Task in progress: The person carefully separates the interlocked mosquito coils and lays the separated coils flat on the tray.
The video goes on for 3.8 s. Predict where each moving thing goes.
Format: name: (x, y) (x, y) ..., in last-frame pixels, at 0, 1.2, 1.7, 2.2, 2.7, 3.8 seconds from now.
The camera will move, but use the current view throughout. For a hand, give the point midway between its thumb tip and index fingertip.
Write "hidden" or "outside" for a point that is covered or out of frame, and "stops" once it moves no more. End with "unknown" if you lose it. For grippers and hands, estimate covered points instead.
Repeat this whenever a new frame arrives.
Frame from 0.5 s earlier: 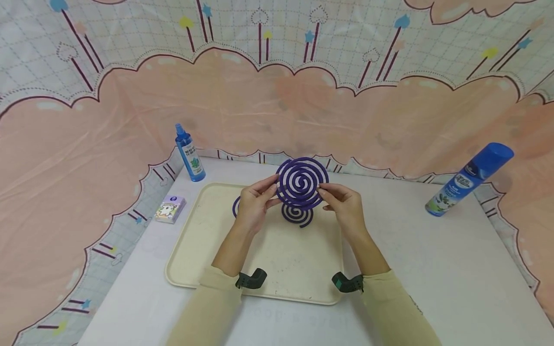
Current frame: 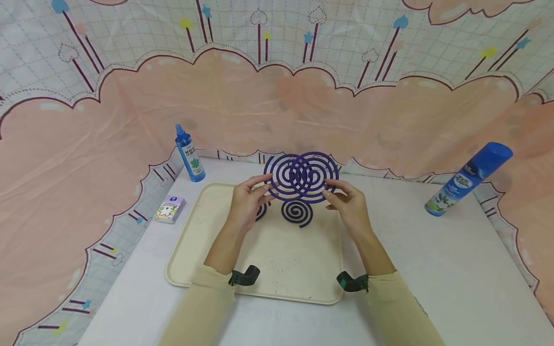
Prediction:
large purple mosquito coil: (287, 178) (246, 189) (240, 218) (239, 239) (238, 248) (239, 250)
large purple mosquito coil: (315, 177) (326, 194) (314, 218) (302, 244) (300, 251) (300, 249)
left hand: (264, 180) (222, 192) (218, 221) (217, 240) (216, 249) (217, 250)
right hand: (319, 186) (336, 200) (322, 224) (311, 246) (307, 252) (308, 250)

